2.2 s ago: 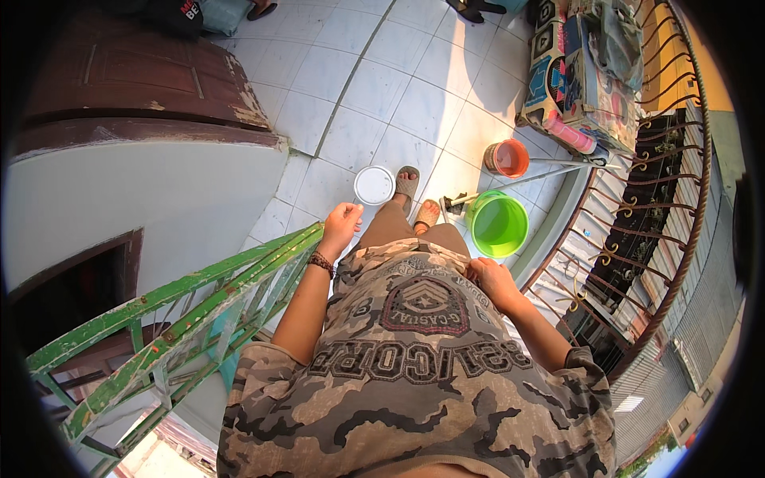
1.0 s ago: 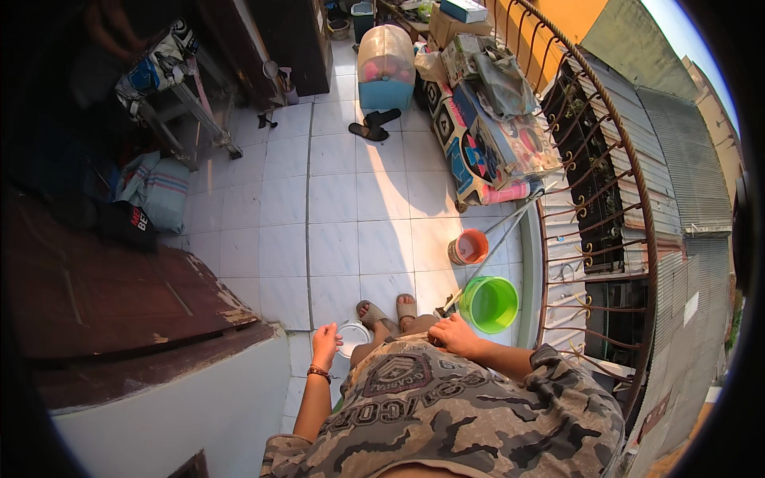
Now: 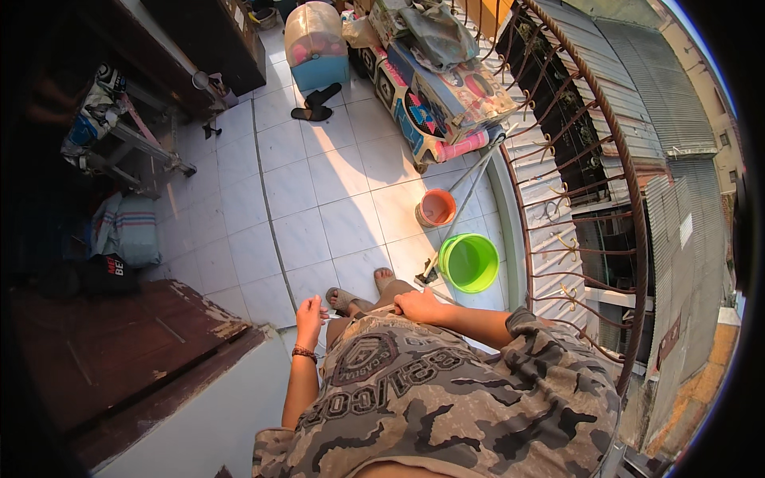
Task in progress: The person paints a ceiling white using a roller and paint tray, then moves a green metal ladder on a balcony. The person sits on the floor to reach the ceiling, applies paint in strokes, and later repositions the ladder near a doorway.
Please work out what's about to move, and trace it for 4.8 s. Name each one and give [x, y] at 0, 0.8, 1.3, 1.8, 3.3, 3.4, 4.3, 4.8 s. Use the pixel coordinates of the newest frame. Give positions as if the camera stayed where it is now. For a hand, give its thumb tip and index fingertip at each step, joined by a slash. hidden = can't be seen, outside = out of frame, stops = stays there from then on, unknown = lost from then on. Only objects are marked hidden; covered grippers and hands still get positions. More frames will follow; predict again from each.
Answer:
left hand: [316, 296]/[321, 303] [299, 281]/[303, 289] [276, 290]/[281, 297] [213, 243]/[219, 250] [55, 199]/[56, 193] [54, 199]/[56, 195] [101, 288]/[103, 286] [110, 310]/[112, 311]
right hand: [400, 313]/[401, 311] [423, 336]/[424, 336] [360, 207]/[359, 205] [267, 220]/[273, 217] [48, 206]/[49, 211] [48, 207]/[49, 212] [76, 221]/[78, 224] [83, 273]/[87, 274]

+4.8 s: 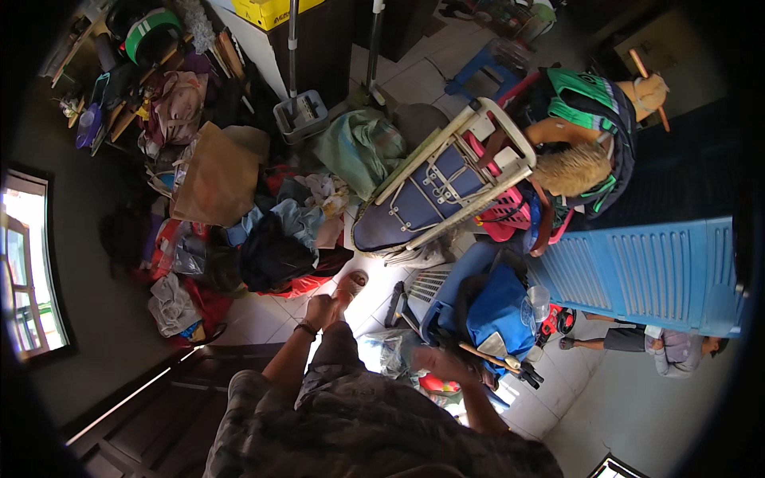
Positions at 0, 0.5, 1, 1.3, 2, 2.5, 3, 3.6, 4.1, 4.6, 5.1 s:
left hand: [333, 307]/[329, 307] [276, 321]/[273, 322] [326, 272]/[319, 276] [328, 241]/[325, 247] [318, 224]/[311, 233] [314, 195]/[309, 202] [306, 101]/[304, 106] [282, 182]/[278, 188] [354, 43]/[352, 48] outside outside
right hand: [415, 359]/[416, 349] [421, 328]/[427, 320] [440, 290]/[441, 287] [464, 227]/[464, 222] [506, 171]/[506, 168] [481, 155]/[491, 158] [486, 166]/[494, 168] [486, 168]/[495, 173] [500, 68]/[508, 75] [471, 70]/[473, 75] [476, 68]/[476, 77]

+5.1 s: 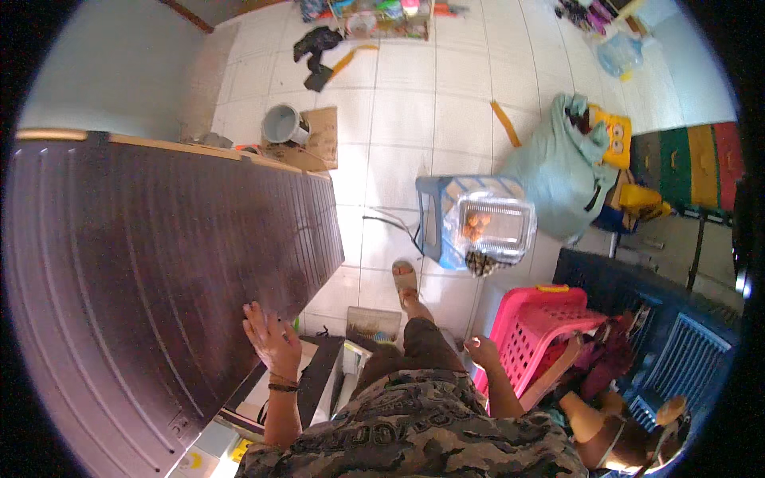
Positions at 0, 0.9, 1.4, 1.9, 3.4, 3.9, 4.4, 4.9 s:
paintbrush with orange handle: hidden hidden [251, 167] [251, 167] [240, 161] [233, 149] [233, 152] [215, 150]
left hand: [282, 321]/[273, 313] [334, 114]/[329, 123] [299, 129]/[298, 139] [318, 105]/[326, 113] [243, 53]/[247, 55] [244, 53]/[248, 54] [244, 59]/[249, 61] [265, 145]/[267, 145]
right hand: [465, 342]/[471, 336] [417, 131]/[420, 130] [405, 2]/[403, 4] outside [239, 154]/[241, 158] [225, 138]/[229, 135] [227, 146]/[232, 140] [210, 140]/[215, 139]

